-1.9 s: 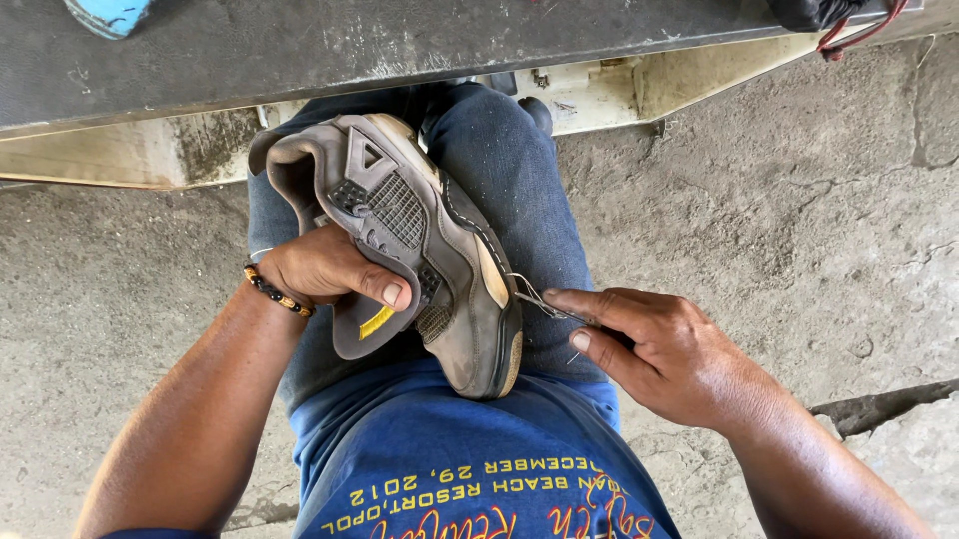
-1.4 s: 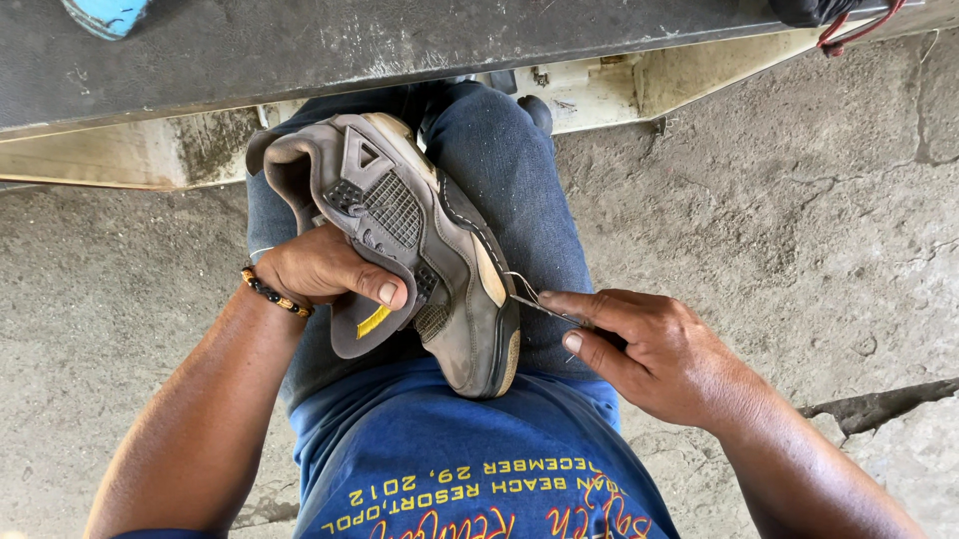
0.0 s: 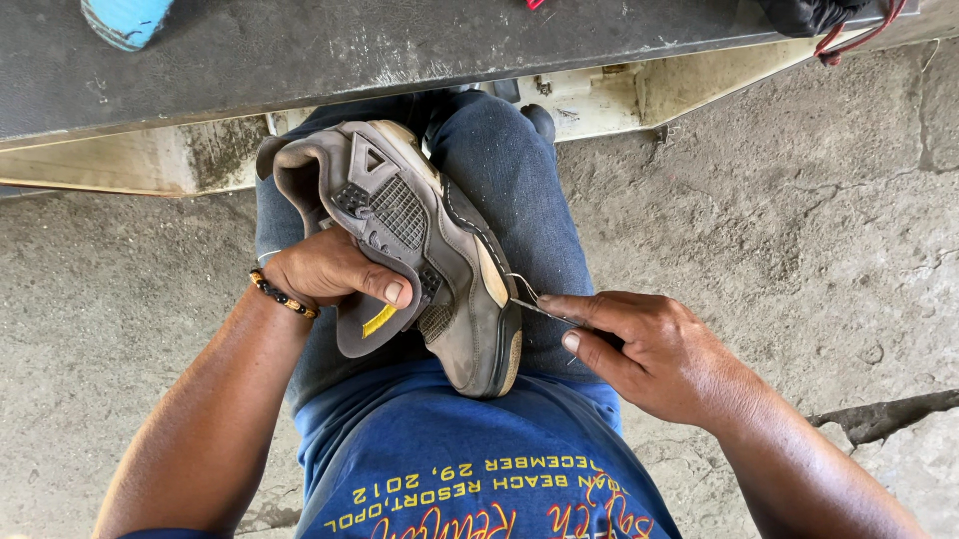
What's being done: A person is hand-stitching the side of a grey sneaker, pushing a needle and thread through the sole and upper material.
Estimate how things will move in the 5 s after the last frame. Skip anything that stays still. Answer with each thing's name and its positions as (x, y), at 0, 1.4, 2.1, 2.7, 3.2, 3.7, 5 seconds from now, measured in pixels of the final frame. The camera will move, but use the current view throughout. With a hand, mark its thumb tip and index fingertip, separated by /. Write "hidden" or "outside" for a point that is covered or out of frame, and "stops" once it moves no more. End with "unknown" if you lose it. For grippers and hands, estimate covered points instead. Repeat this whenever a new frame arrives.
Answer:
stitching awl: (557, 316) (528, 313) (550, 308) (546, 302) (538, 300) (519, 312) (525, 305)
left hand: (407, 305)/(441, 256) (434, 307)/(467, 265) (422, 306)/(458, 259) (422, 306)/(455, 258) (429, 312)/(464, 265) (469, 310)/(480, 295) (434, 339)/(477, 286)
right hand: (571, 348)/(543, 310) (555, 332)/(516, 313) (569, 334)/(528, 298) (567, 327)/(531, 294) (573, 324)/(530, 296) (534, 328)/(511, 313) (541, 315)/(553, 322)

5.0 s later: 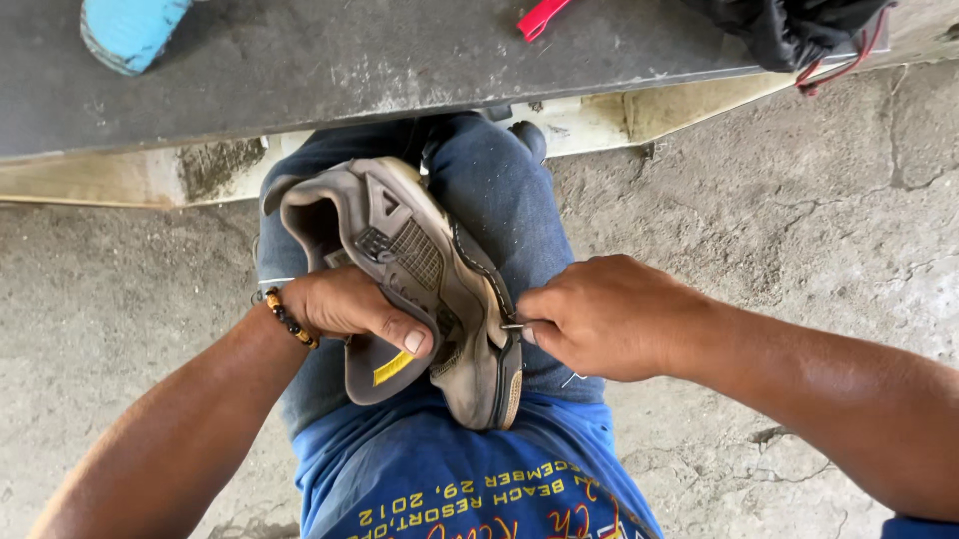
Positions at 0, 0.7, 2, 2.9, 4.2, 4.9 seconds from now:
stitching awl: (524, 326) (515, 328) (548, 318) (541, 316) (539, 315) (557, 320)
white thread: (572, 379) (572, 379) (583, 377) (574, 382) (521, 302) (522, 305)
left hand: (438, 363)/(477, 309) (451, 366)/(489, 309) (332, 278)/(350, 264) (164, 503)/(204, 481) (374, 282)/(385, 259) (403, 310)/(416, 281)
right hand: (540, 336)/(551, 343) (514, 341)/(534, 342) (544, 339)/(545, 331) (541, 335)/(540, 329) (545, 330)/(555, 331) (529, 332)/(561, 342)

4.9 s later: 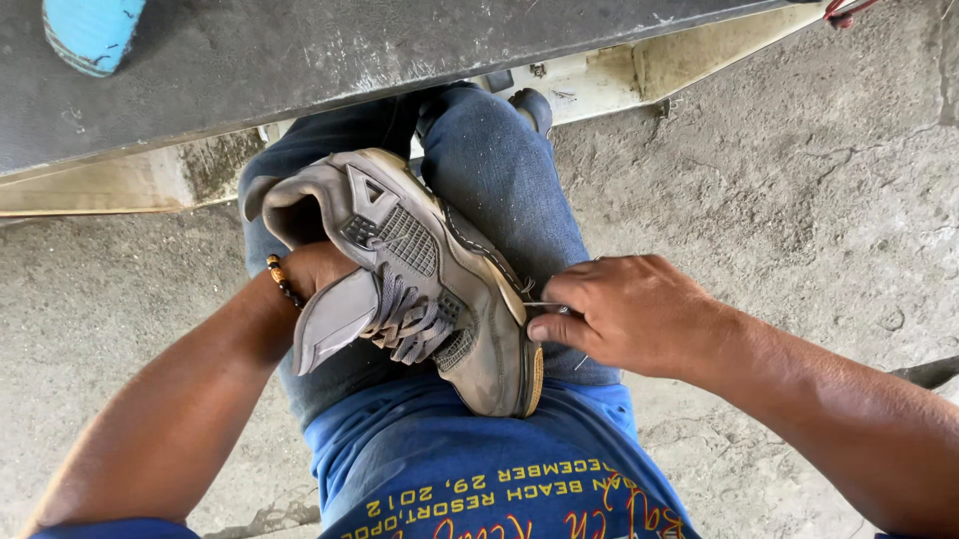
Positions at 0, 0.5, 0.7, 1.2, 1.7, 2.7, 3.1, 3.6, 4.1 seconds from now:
stitching awl: (560, 307) (569, 305) (574, 312) (567, 312) (557, 294) (559, 324) (711, 285) (542, 305) (579, 309)
left hand: (408, 301)/(419, 270) (420, 306)/(431, 270) (421, 309)/(433, 271) (409, 293)/(420, 243) (399, 296)/(411, 234) (394, 282)/(399, 269) (385, 282)/(389, 269) (385, 293)/(389, 278) (152, 247)/(151, 300)
right hand: (530, 321)/(566, 328) (538, 346)/(591, 325) (533, 349)/(588, 335) (523, 340)/(598, 344) (573, 293)/(554, 342) (571, 346)/(556, 328) (732, 205)/(735, 204) (541, 324)/(540, 330) (564, 341)/(545, 320)

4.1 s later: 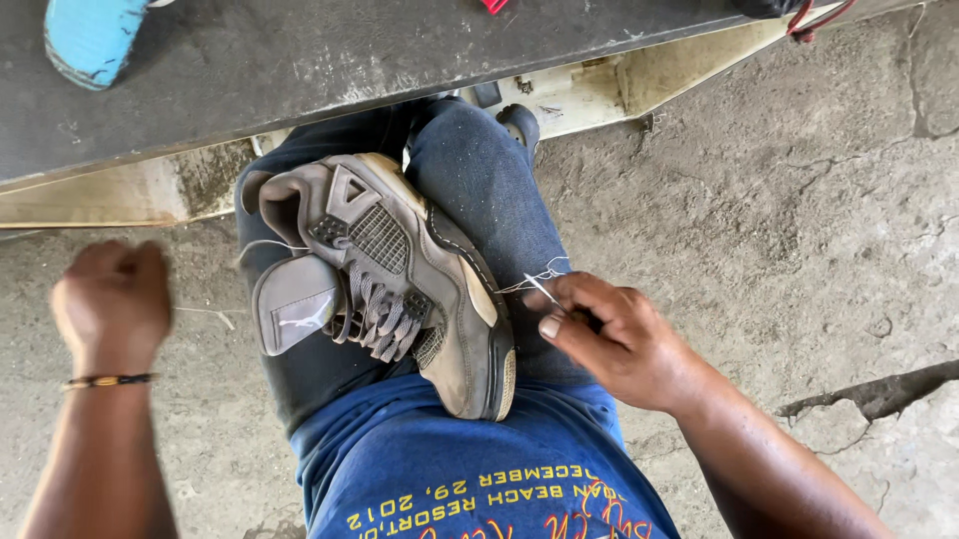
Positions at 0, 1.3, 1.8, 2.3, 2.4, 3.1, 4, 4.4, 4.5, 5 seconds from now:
grey sneaker: (394, 279) (399, 281) (389, 272) (389, 269) (390, 268) (389, 267) (387, 263) (375, 243) (378, 246) (370, 249)
stitching awl: (560, 302) (542, 303) (603, 286) (542, 316) (543, 316) (528, 311) (537, 312) (508, 325) (497, 319) (492, 332)
white thread: (527, 280) (513, 299) (536, 288) (545, 272) stops
left hand: (146, 252)/(143, 304) (333, 283)/(316, 291) (296, 305)/(300, 356) (371, 340)/(436, 294) (371, 340)/(437, 298) (383, 355)/(456, 313) (402, 342)/(442, 318) (395, 345)/(460, 309) stops
right hand: (546, 333)/(527, 314) (523, 321)/(546, 340) (604, 305)/(576, 296) (560, 346)/(528, 309) (564, 344)/(528, 309) (557, 342)/(525, 319) (535, 317)/(521, 327) (520, 337)/(502, 337) (511, 343)/(507, 326) (495, 344)/(499, 358)

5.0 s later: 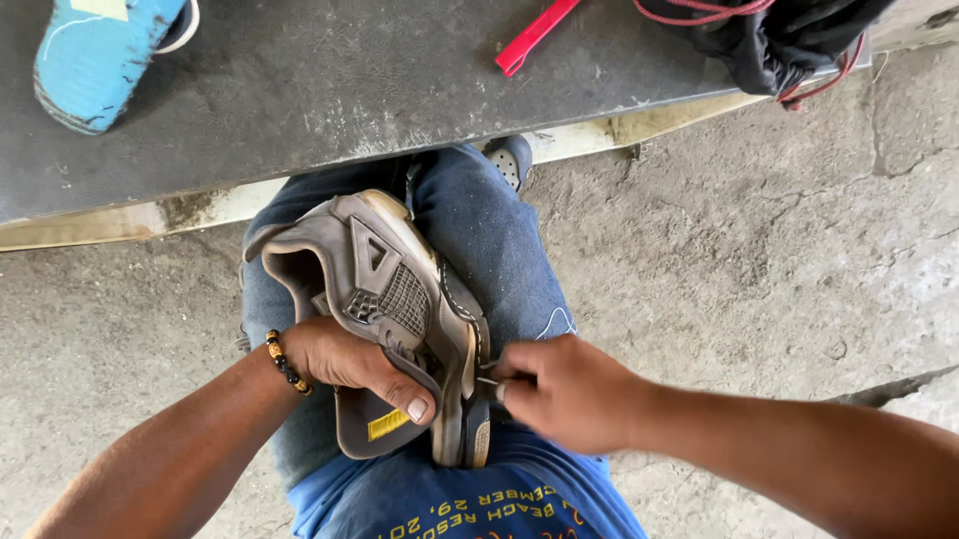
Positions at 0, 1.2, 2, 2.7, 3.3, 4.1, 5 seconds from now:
grey sneaker: (396, 320) (421, 335) (413, 329) (416, 322) (416, 323) (411, 335) (411, 336)
stitching awl: (503, 385) (559, 349) (550, 366) (569, 359) (563, 361) (625, 360) (558, 347)
white thread: (556, 320) (534, 362) (540, 313) (542, 308) (540, 311) (553, 324) (539, 333)
left hand: (430, 422)/(479, 379) outside/(281, 537) (380, 300)/(394, 296) (387, 339)/(398, 321) (394, 356)/(404, 323) (401, 361)/(411, 299) (268, 339)/(254, 319)
right hand: (507, 399)/(510, 410) (549, 369)/(547, 356) (555, 384)/(566, 377) (525, 400)/(595, 384) (540, 400)/(584, 388) (622, 327)/(607, 379) (583, 372)/(562, 355)

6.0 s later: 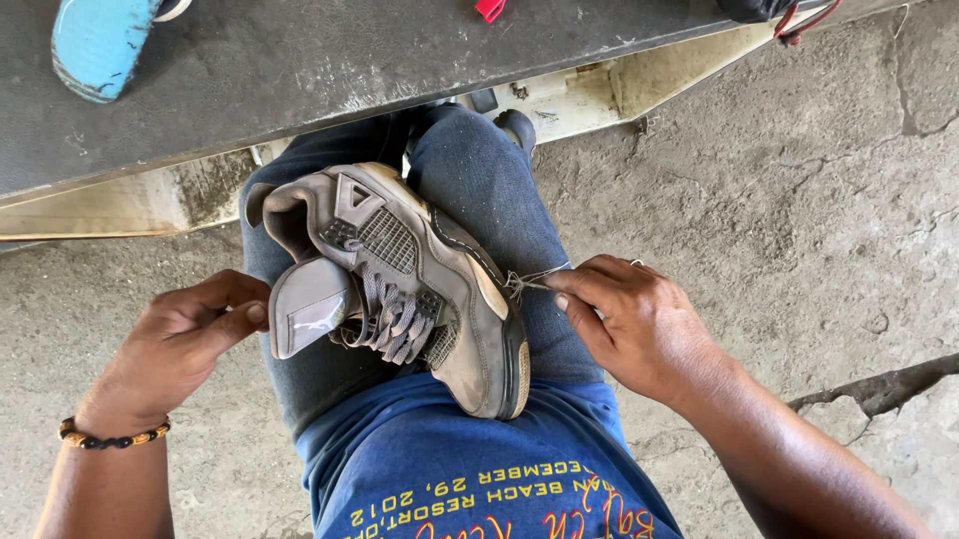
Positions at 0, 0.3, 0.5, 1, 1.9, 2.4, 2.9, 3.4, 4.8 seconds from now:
stitching awl: (551, 287) (560, 301) (563, 312) (550, 289) (526, 301) (557, 369) (561, 325) (552, 326) (543, 321)
white thread: (527, 279) (533, 280) (533, 290) (519, 286) (513, 303) (520, 293) stops
left hand: (269, 317)/(279, 327) (247, 312)/(269, 309) (208, 323)/(208, 353) (302, 307)/(327, 281) (254, 264)/(205, 307) (328, 325)/(347, 355) (382, 342)/(450, 296) (383, 339)/(445, 288) (411, 359)/(449, 347)
right hand: (567, 306)/(551, 290) (571, 316)/(555, 302) (563, 325)/(554, 329) (532, 304)/(531, 294) (486, 350)/(536, 318) (511, 415)/(526, 341) (570, 368)/(538, 321) (568, 350)/(535, 316) (553, 332)/(517, 323)

